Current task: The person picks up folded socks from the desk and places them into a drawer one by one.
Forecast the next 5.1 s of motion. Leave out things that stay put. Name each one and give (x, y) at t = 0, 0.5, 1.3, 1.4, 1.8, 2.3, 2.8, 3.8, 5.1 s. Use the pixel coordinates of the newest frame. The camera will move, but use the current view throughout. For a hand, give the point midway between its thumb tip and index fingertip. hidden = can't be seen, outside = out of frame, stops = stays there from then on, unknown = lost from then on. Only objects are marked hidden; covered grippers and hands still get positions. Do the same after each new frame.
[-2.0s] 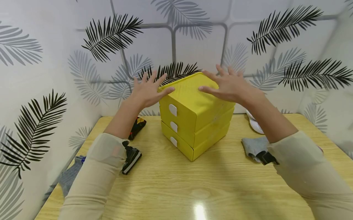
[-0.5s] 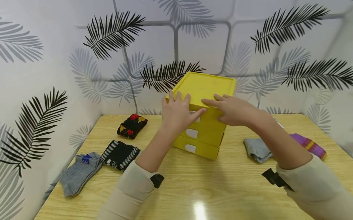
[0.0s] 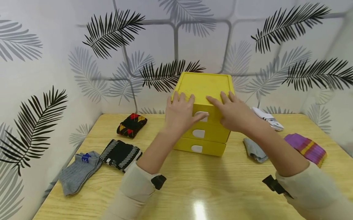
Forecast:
yellow drawer cabinet: (202, 111) (203, 110) (203, 107) (202, 107) (202, 107) (201, 101) stops
yellow drawer with white handle: (203, 117) (203, 117) (203, 117) (203, 117) (203, 117) (203, 117) (205, 109) (206, 118) (211, 132)
right hand: (213, 107) (212, 108) (212, 103) (211, 103) (212, 103) (209, 105) (199, 109) (203, 118) (209, 142)

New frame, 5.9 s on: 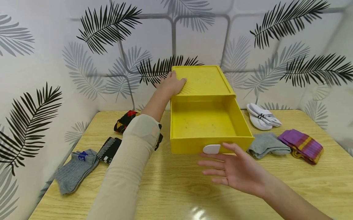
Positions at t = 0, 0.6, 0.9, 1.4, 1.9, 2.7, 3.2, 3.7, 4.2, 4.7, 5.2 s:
plain light grey socks: (268, 144) (268, 144) (260, 146) (261, 149) (262, 150) (264, 150) (266, 134) (273, 114) (267, 104) (230, 112) (208, 116)
right hand: (210, 147) (238, 153) (253, 145) (246, 141) unknown

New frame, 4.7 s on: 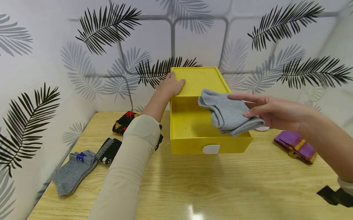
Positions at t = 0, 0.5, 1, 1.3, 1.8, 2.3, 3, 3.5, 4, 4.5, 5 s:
plain light grey socks: (229, 113) (207, 117) (191, 122) stops
right hand: (234, 104) (211, 110) (199, 114) (197, 120) (209, 116) (254, 110) (284, 130) (287, 141) unknown

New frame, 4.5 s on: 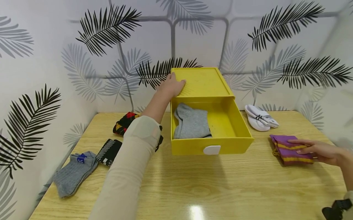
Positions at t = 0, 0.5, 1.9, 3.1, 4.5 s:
purple socks with yellow stripes: (292, 150) (291, 145) (283, 111) (228, 117) (218, 123)
right hand: (282, 143) (285, 138) (282, 104) (228, 109) (218, 122)

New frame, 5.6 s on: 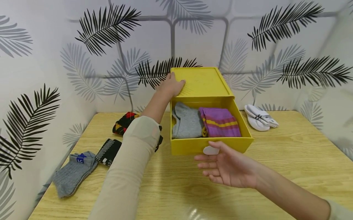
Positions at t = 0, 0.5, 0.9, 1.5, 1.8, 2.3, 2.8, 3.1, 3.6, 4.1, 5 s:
yellow drawer with white handle: (210, 138) (209, 132) (207, 124) (204, 114) (202, 109) stops
yellow drawer with white handle: hidden hidden hidden (186, 126) (186, 126) (186, 126) (199, 124) (199, 125) (200, 128) (202, 133) (205, 144)
right hand: (202, 147) (201, 141) (199, 131) (196, 116) (195, 111) (193, 113) (193, 123) (193, 124) (194, 129) (196, 136) (202, 156)

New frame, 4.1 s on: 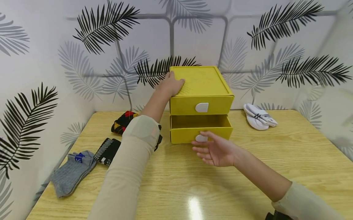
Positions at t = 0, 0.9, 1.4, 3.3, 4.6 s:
yellow drawer with white handle: (201, 132) (204, 144) (204, 148) stops
white socks with black stripes: (259, 117) (259, 117) (259, 117) (255, 117) (248, 128)
right hand: (195, 135) (200, 155) (199, 165) (254, 118) (248, 130)

